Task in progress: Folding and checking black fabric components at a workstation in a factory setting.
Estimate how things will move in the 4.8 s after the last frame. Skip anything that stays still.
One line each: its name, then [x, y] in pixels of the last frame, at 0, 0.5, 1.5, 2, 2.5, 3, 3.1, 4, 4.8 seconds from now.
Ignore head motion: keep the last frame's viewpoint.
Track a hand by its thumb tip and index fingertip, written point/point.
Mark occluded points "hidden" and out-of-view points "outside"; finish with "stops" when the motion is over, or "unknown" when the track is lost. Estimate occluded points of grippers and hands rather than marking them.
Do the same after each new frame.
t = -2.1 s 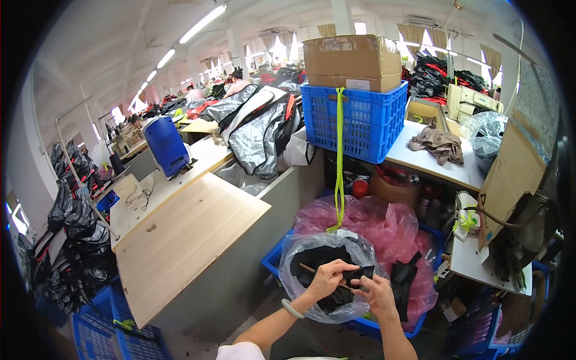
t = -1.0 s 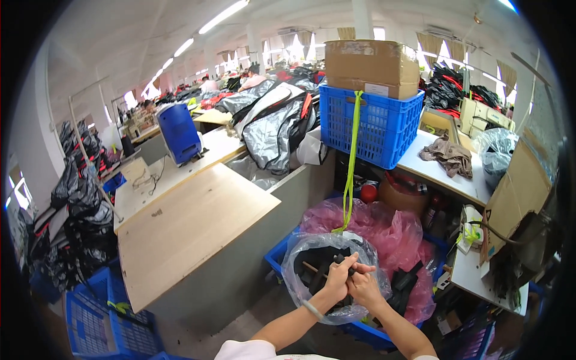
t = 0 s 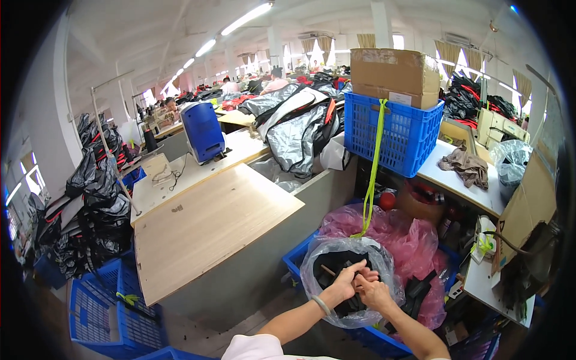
wooden stick: [331, 273] [331, 273] [331, 273] [331, 273] [352, 283] [359, 307] [362, 307] [359, 296] [357, 299]
black fabric sleeve: [357, 277] [347, 275] [354, 276] [339, 301] [314, 286] [320, 281] [329, 275] [354, 274] [356, 273]
left hand: [364, 260]/[363, 271] [349, 255]/[348, 267] [356, 260]/[356, 274] [350, 296]/[344, 306] [311, 272]/[315, 281] [317, 264]/[321, 274] [337, 273]/[336, 284] [362, 277]/[365, 296] [354, 271]/[352, 278]
right hand: [363, 291]/[357, 279] [351, 292]/[348, 283] [357, 285]/[356, 281] [342, 319]/[343, 317] [369, 307]/[371, 303] [383, 342]/[382, 331] [377, 338]/[378, 328] [368, 334]/[365, 326] [362, 336]/[352, 336]

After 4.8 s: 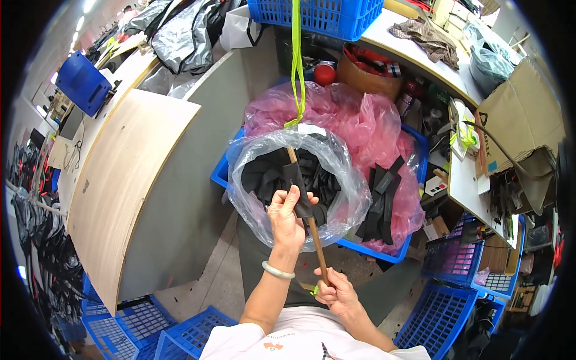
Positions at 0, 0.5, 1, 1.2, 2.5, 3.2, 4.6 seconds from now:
wooden stick: [311, 220] [313, 197] [307, 196] stops
black fabric sleeve: [298, 189] [280, 182] [312, 223] [318, 226] [322, 238] [321, 245] [334, 250]
left hand: [293, 187]/[294, 197] [281, 179]/[276, 187] [301, 221]/[298, 213] [314, 216]/[323, 212] [338, 239]/[338, 245] [320, 229]/[326, 233] [350, 239]/[357, 239]
right hand: [331, 270]/[318, 273] [343, 213]/[345, 208] [328, 222]/[331, 224] [333, 229]/[334, 234] [344, 260]/[356, 243] [340, 267]/[346, 267] [335, 282]/[343, 272]

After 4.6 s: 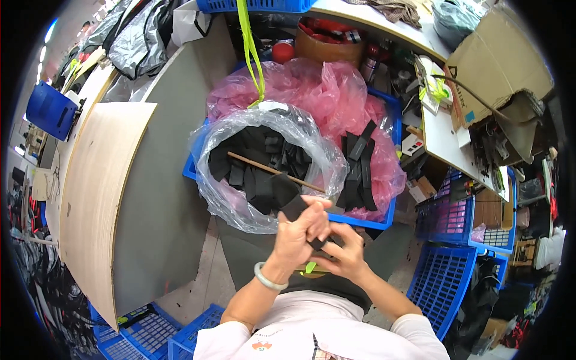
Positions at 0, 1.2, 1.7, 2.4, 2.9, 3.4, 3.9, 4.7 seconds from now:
black fabric sleeve: [306, 220] [346, 251] [350, 206] [369, 256] [360, 213] [346, 207] [347, 207] [370, 173]
left hand: [318, 205]/[327, 204] [342, 252]/[357, 281] [351, 234]/[354, 237] [345, 234]/[363, 279] [356, 236]/[357, 237] [350, 217]/[361, 224] [347, 222]/[353, 226] [279, 160]/[280, 161]
right hand: [317, 255]/[322, 243] [376, 243]/[362, 240] [353, 185]/[353, 187] [379, 241]/[375, 247] [356, 213]/[361, 212] [344, 204]/[343, 205] [350, 182]/[357, 191] [380, 144]/[382, 148]

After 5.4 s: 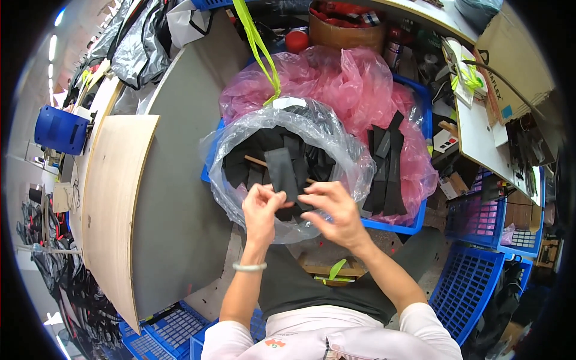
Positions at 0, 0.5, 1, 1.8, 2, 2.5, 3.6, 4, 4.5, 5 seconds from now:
black fabric sleeve: [282, 175] [284, 221] [292, 213] [318, 208] [318, 206] [294, 194] [301, 192] [318, 191] [323, 214] [320, 232]
left hand: [284, 192]/[275, 198] [278, 230]/[282, 233] [288, 221]/[290, 209] [314, 213]/[309, 211] [312, 207]/[307, 207] [293, 202]/[291, 198] [294, 189]/[299, 190] [310, 186]/[308, 196] [307, 202]/[311, 210] [309, 223]/[323, 219]
right hand: [313, 212]/[311, 198] [297, 250]/[297, 243] [300, 220]/[287, 201] [324, 209]/[324, 204] [327, 204]/[325, 199] [306, 201]/[309, 205] [311, 199]/[309, 179] [324, 190]/[326, 171] [339, 234]/[333, 195] [340, 234]/[330, 213]

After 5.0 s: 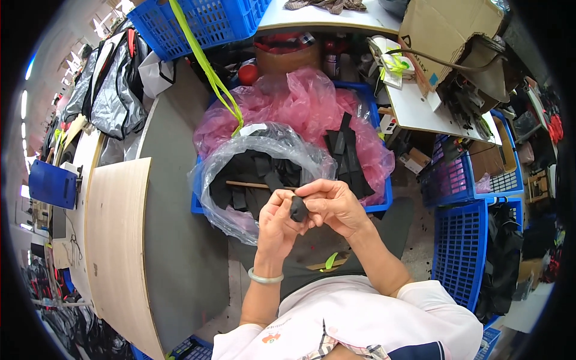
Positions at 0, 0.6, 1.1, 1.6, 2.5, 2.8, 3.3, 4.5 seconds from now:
black fabric sleeve: [298, 208] [309, 212] [305, 225] [311, 227] [309, 217] [303, 216] [316, 208] [321, 214]
black fabric strap: [340, 142] [340, 142] [340, 142] [340, 142] [343, 135] [343, 163] stops
left hand: [288, 202]/[298, 199] [301, 219]/[303, 207] [296, 229]/[297, 220] [301, 233]/[303, 227] [296, 223]/[299, 219] [293, 223]/[295, 220] [305, 215]/[307, 211] [305, 219]/[312, 211]
right hand: [312, 205]/[301, 192] [320, 211]/[318, 203] [310, 224]/[310, 223] [316, 223]/[323, 224] [339, 149]/[344, 149] [345, 160]/[351, 161] [334, 202]/[332, 198] [335, 219]/[333, 215]

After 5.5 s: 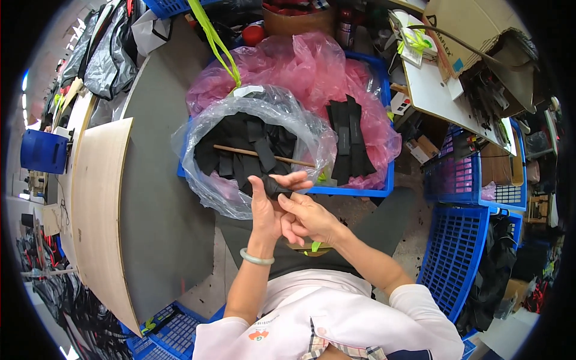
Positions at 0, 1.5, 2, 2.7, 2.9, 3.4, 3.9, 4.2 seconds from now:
black fabric sleeve: [275, 188] [277, 214] [264, 216] [263, 219] [241, 198] [255, 201] [257, 195] [245, 194]
left hand: [252, 176]/[282, 184] [248, 183]/[261, 185] [249, 189]/[261, 184] [262, 189]/[267, 195] [256, 184]/[266, 186] [241, 177]/[254, 197] [240, 171]/[250, 186] [224, 173]/[235, 188]
right hand: [282, 202]/[273, 200] [286, 220]/[285, 227] [279, 242]/[269, 230] [282, 233]/[269, 222] [268, 228]/[255, 202] [284, 225]/[267, 209] [276, 219]/[268, 201] [286, 212]/[279, 187]

